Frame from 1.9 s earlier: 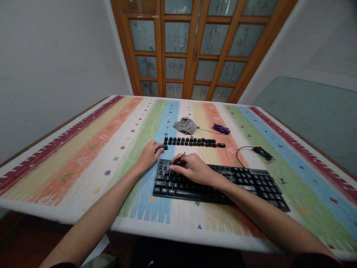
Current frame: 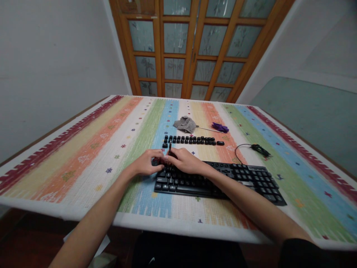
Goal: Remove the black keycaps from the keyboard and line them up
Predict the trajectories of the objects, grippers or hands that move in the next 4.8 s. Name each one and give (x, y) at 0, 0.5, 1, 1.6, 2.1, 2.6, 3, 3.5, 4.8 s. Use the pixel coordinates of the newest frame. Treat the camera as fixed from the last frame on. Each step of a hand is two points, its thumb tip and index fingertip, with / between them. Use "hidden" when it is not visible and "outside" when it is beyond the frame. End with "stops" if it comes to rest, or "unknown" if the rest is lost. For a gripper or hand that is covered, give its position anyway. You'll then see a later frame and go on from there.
small dark prying tool: (169, 151) (178, 148) (183, 148) (189, 142) (189, 143) (188, 145) (186, 152) (186, 155) (174, 153)
black keycap: (166, 164) (169, 161) (171, 158) (171, 145) stops
left hand: (164, 166)/(165, 166) (170, 165)/(170, 162) (170, 160)/(171, 159) (171, 147)/(169, 147) (170, 145)/(168, 146) (169, 146)/(168, 145) (169, 149)/(170, 148) (168, 164)/(171, 166) (168, 164)/(169, 166)
right hand: (164, 157)/(166, 160) (171, 154)/(171, 156) (176, 155)/(176, 156) (182, 149)/(183, 150) (182, 152)/(183, 152) (181, 154)/(181, 152) (177, 161)/(177, 159) (177, 164)/(178, 164) (169, 161)/(170, 160)

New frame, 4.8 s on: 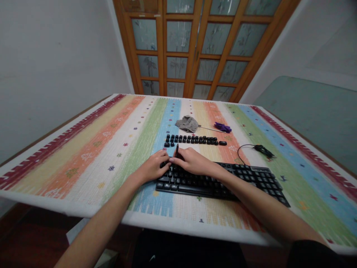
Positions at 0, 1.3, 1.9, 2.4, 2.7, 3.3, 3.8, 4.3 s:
small dark prying tool: (176, 152) (191, 153) (196, 154) (201, 152) (204, 151) (206, 153) (205, 153) (203, 155)
black keycap: (173, 165) (179, 163) (183, 164) (185, 161) (184, 147) (177, 143) stops
left hand: (170, 163)/(170, 165) (179, 167)/(180, 163) (182, 167)/(181, 165) (183, 164)/(184, 161) (181, 150)/(181, 148) (175, 145)/(176, 145) (175, 146)/(176, 145) (172, 145)/(172, 145)
right hand: (171, 160)/(172, 159) (184, 160)/(181, 161) (189, 160)/(187, 162) (194, 157)/(192, 159) (196, 155)/(193, 156) (198, 158)/(195, 159) (197, 159)/(194, 159) (195, 160)/(193, 162)

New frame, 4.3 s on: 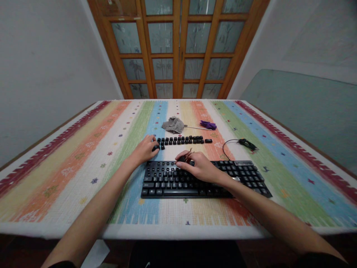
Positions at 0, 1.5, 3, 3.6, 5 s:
small dark prying tool: (185, 157) (168, 164) (177, 155) (185, 156) (186, 160)
black keycap: (164, 170) (160, 172) (164, 164) (171, 167) (167, 147)
left hand: (158, 149)/(159, 148) (161, 164)/(161, 164) (170, 170)/(170, 159) (172, 171)/(175, 167) (167, 150)/(168, 146)
right hand: (176, 163)/(176, 165) (163, 173)/(166, 170) (171, 162)/(168, 162) (177, 163)/(177, 167) (179, 169)/(179, 169)

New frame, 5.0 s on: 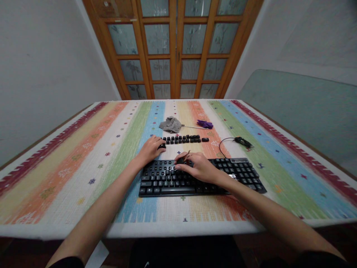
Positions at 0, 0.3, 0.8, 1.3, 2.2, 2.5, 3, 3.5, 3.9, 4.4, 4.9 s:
small dark prying tool: (183, 159) (182, 159) (179, 159) (179, 163) (168, 154) (171, 151) (178, 151) (182, 155) (188, 150) (193, 152) (193, 158)
black keycap: hidden hidden (165, 170) (165, 170) (163, 168) (164, 167) (167, 166) (167, 168) (171, 160) (168, 145) (168, 146)
left hand: (165, 149)/(166, 145) (162, 149)/(164, 144) (161, 149)/(164, 144) (163, 160)/(165, 161) (163, 163)/(164, 164) (162, 164)/(165, 163) (168, 170)/(169, 165) (170, 170)/(169, 169) (170, 160)/(169, 160) (166, 147)/(166, 145) (168, 147)/(167, 146)
right hand: (175, 167)/(176, 167) (175, 167)/(177, 169) (172, 169)/(174, 169) (169, 171)/(171, 170) (163, 162)/(165, 164) (165, 156)/(167, 162) (172, 158)/(171, 159) (174, 163)/(174, 164) (180, 154)/(179, 155) (186, 158)/(184, 156) (183, 165)/(182, 166)

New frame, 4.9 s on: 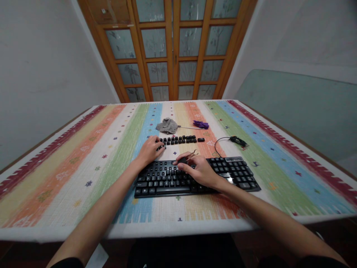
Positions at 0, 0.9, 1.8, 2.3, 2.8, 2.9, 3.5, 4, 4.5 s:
small dark prying tool: (186, 158) (182, 161) (170, 165) (168, 155) (170, 152) (173, 151) (181, 152) (188, 152) (185, 161)
black keycap: hidden (166, 171) (166, 171) (165, 170) (167, 167) (169, 166) (172, 166) (175, 164) (176, 161)
left hand: (164, 148)/(164, 147) (160, 148)/(161, 148) (156, 163)/(157, 164) (155, 163)/(157, 163) (156, 163)/(157, 163) (156, 162)/(157, 163) (173, 172)/(175, 163) (176, 168)/(176, 165) (176, 164)/(174, 158)
right hand: (177, 165)/(176, 166) (172, 168)/(174, 169) (164, 173)/(166, 169) (163, 164)/(167, 163) (164, 159)/(167, 163) (165, 157)/(169, 161) (174, 161)/(174, 160) (180, 158)/(180, 159) (181, 167)/(176, 161)

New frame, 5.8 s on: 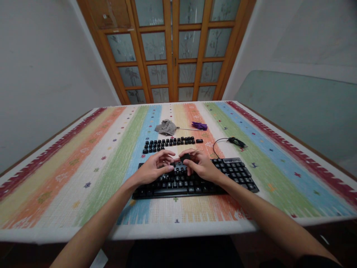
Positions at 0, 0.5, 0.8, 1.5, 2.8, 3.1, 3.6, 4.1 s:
small dark prying tool: (187, 156) (188, 155) (190, 152) (191, 155) (184, 163) (181, 162) (170, 163) (172, 156)
black keycap: (173, 164) (174, 161) (167, 152) (167, 148) stops
left hand: (174, 168)/(175, 156) (175, 165)/(175, 162) (168, 155)/(168, 152) (167, 150)/(167, 149) (162, 151)/(164, 146) (165, 161)/(166, 158) (165, 164)/(166, 166) (164, 165)/(166, 165)
right hand: (182, 161)/(179, 158) (183, 159)/(181, 156) (185, 157)/(183, 154) (183, 160)/(184, 162) (175, 170)/(177, 172) (173, 169)/(174, 167) (165, 173)/(169, 168) (167, 165)/(168, 165)

